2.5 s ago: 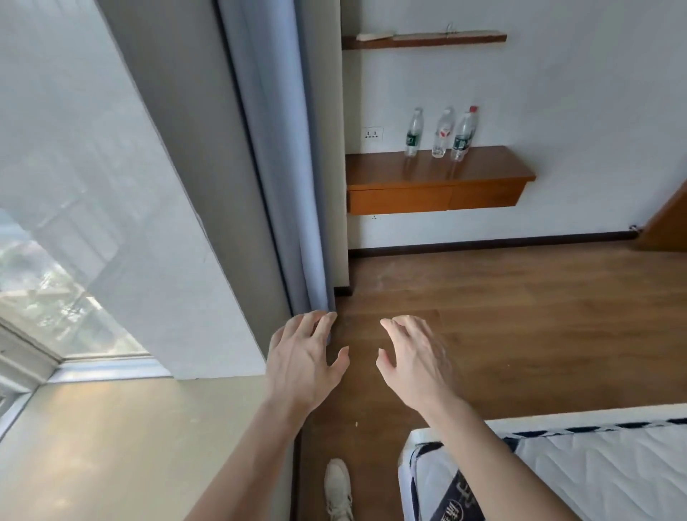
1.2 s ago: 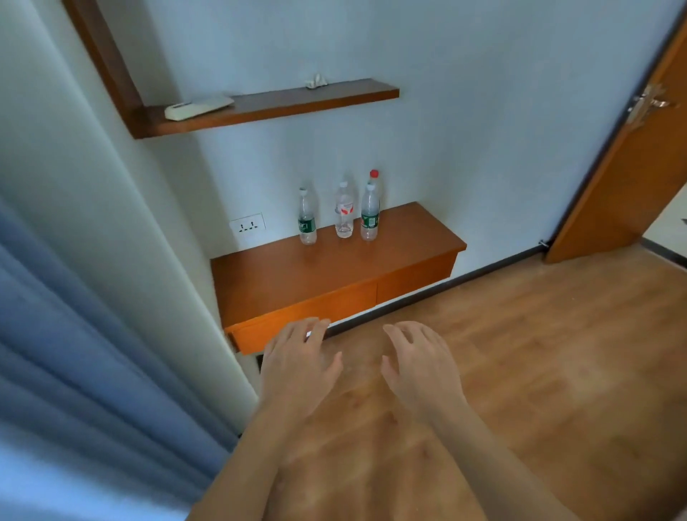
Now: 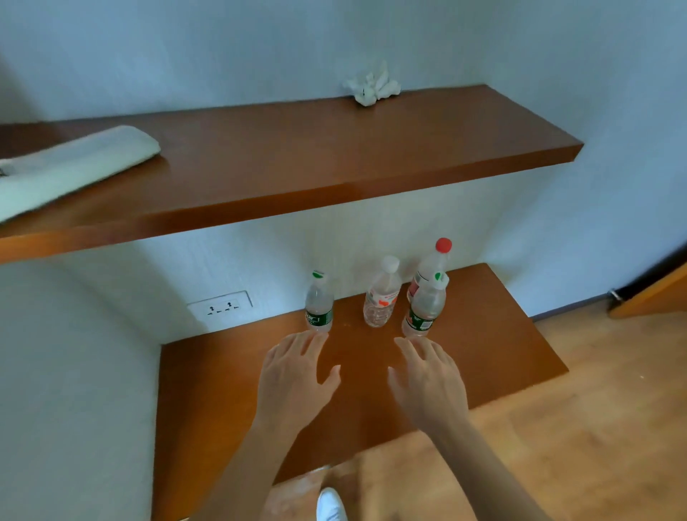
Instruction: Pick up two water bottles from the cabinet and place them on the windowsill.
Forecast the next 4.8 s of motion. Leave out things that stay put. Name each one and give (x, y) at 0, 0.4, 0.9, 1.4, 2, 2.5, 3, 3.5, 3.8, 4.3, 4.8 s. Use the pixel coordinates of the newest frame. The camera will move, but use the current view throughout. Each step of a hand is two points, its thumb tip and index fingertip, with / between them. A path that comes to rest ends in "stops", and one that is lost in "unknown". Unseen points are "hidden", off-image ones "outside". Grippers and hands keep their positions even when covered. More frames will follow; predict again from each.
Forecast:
clear bottle with green label and white-green cap: (319, 304) (319, 304) (320, 306) (313, 301) (299, 304) (169, 421) outside hidden hidden hidden hidden
clear bottle with red-white label and white cap: (382, 293) (382, 293) (382, 293) (376, 285) (376, 287) (249, 342) outside hidden hidden hidden hidden
left hand: (343, 364)/(326, 330) (320, 333)/(299, 312) (341, 314)/(319, 300) (338, 304)/(309, 284) (331, 304)/(299, 278) (216, 389)/(149, 395) outside unknown
right hand: (387, 370)/(398, 341) (372, 323)/(401, 297) (357, 297)/(392, 285) (356, 290)/(383, 273) (349, 293)/(378, 262) (228, 377)/(232, 325) outside unknown

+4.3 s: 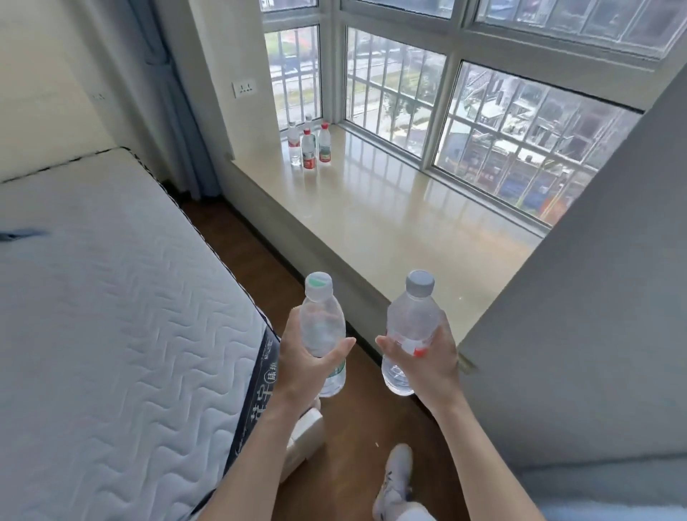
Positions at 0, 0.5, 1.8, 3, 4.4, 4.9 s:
clear bottle with green label and white-green cap: (323, 334) (308, 231) (207, 116) (266, 71) (339, 147) (340, 159)
clear bottle with red-white label and white cap: (411, 332) (367, 222) (249, 118) (301, 94) (362, 173) (365, 179)
left hand: (354, 341)/(323, 311) (329, 238)/(301, 218) (225, 124)/(204, 109) (277, 85)/(272, 75) (344, 161)/(343, 151) (340, 174)/(339, 163)
right hand: (379, 342)/(411, 315) (346, 231)/(365, 213) (233, 119)/(245, 111) (285, 91)/(297, 84) (348, 164)/(361, 170) (347, 177)/(361, 175)

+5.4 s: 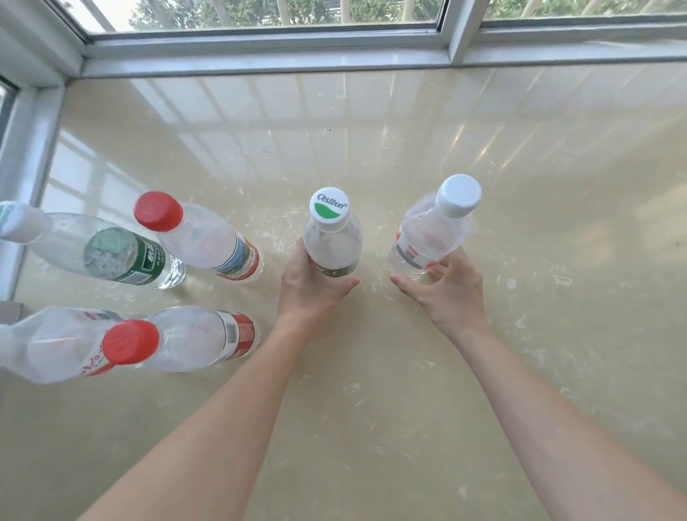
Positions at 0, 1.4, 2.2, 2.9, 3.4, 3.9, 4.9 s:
clear bottle with red-white label and white cap: (432, 229) (459, 258) (459, 258) hidden hidden hidden hidden

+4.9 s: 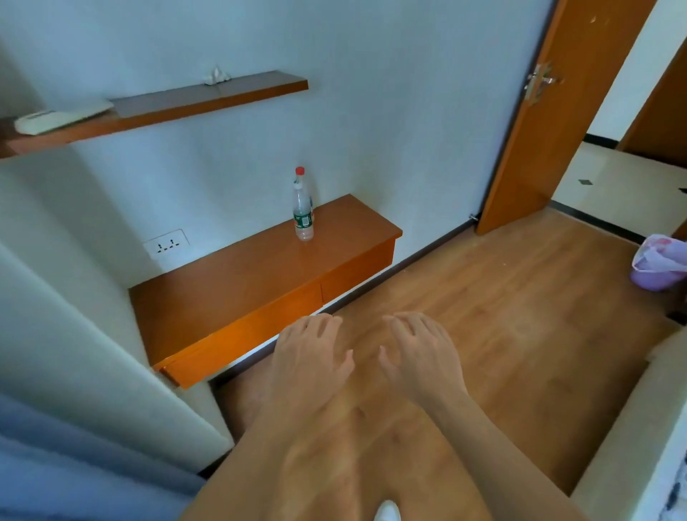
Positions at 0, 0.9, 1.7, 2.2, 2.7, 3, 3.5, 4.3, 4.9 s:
clear bottle with green label and white-green cap: (303, 212) (303, 212) (303, 212) (303, 212) (299, 212) (292, 205) (283, 170) (304, 239) (401, 368)
clear bottle with red cap: (303, 184) (303, 184) (303, 184) (303, 184) (300, 190) (304, 180) (312, 144) (293, 198) (333, 310)
left hand: (354, 347)/(340, 319) (367, 204)/(359, 194) (338, 180)/(329, 175) (315, 204)/(290, 207) (314, 205)/(294, 204) (308, 197)/(287, 196) (301, 160)/(283, 167) (313, 214)/(298, 236) (381, 328)/(393, 371)
right hand: (374, 351)/(383, 322) (371, 209)/(376, 197) (335, 179)/(334, 172) (316, 196)/(309, 187) (303, 211)/(297, 195) (300, 196)/(298, 181) (306, 161)/(306, 148) (303, 211)/(274, 209) (358, 321)/(319, 333)

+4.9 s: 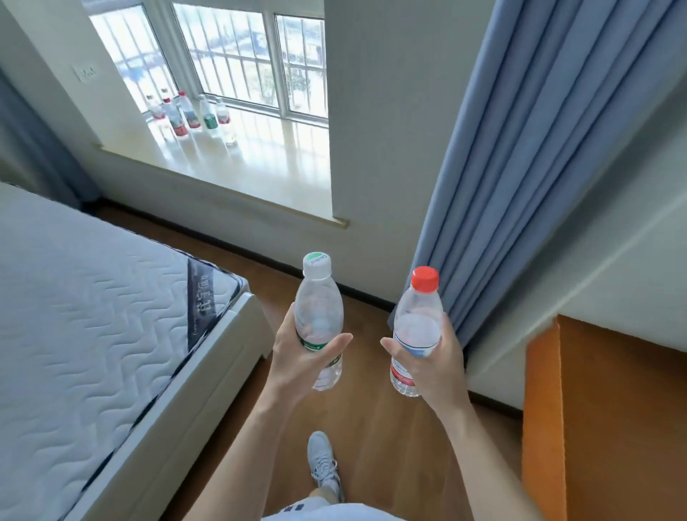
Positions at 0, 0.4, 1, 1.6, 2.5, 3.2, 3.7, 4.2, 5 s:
clear bottle with green label and white-green cap: (319, 320) (257, 223) (239, 162) (221, 115) (96, 97) (58, 74) (94, 55) (132, 51) (189, 110)
clear bottle with red cap: (415, 331) (323, 215) (291, 156) (263, 102) (137, 87) (88, 61) (127, 54) (163, 62) (207, 119)
left hand: (353, 337)/(323, 305) (281, 229)/(261, 217) (260, 163)/(243, 159) (240, 119)/(219, 113) (114, 96)/(94, 102) (74, 77)/(58, 80) (110, 65)/(99, 56) (138, 59)/(141, 54) (193, 120)/(192, 115)
right hand: (384, 344)/(412, 314) (298, 229)/(325, 210) (277, 175)/(291, 155) (253, 119)/(261, 109) (134, 105)/(139, 94) (83, 75)/(90, 68) (122, 65)/(131, 59) (156, 71)/(167, 65) (199, 125)/(211, 123)

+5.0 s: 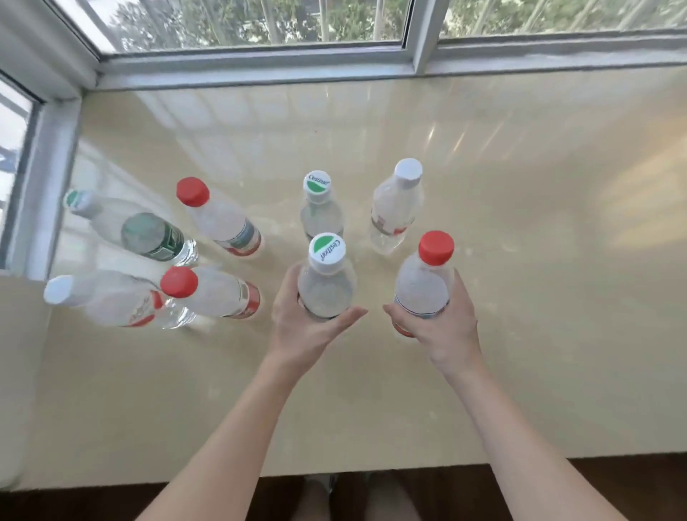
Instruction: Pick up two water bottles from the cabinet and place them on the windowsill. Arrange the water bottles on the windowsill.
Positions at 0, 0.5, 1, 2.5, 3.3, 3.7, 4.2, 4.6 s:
clear bottle with green label and white-green cap: (326, 281) (335, 281) (335, 283) (333, 280) (334, 288) (333, 294) stops
clear bottle with red cap: (423, 284) (407, 275) (410, 278) (406, 282) (406, 286) (402, 289) stops
left hand: (367, 313)/(330, 278) (365, 304)/(336, 269) (350, 316)/(329, 278) (341, 318)/(326, 283) (337, 325)/(328, 294) (288, 392)/(268, 341) (100, 365)/(56, 316) (134, 317)/(102, 275)
right hand: (384, 309)/(414, 274) (375, 291)/(401, 270) (386, 311)/(407, 276) (374, 317)/(393, 282) (371, 315)/(396, 281) (400, 363)/(437, 324) (214, 358)/(241, 296) (196, 324)/(212, 268)

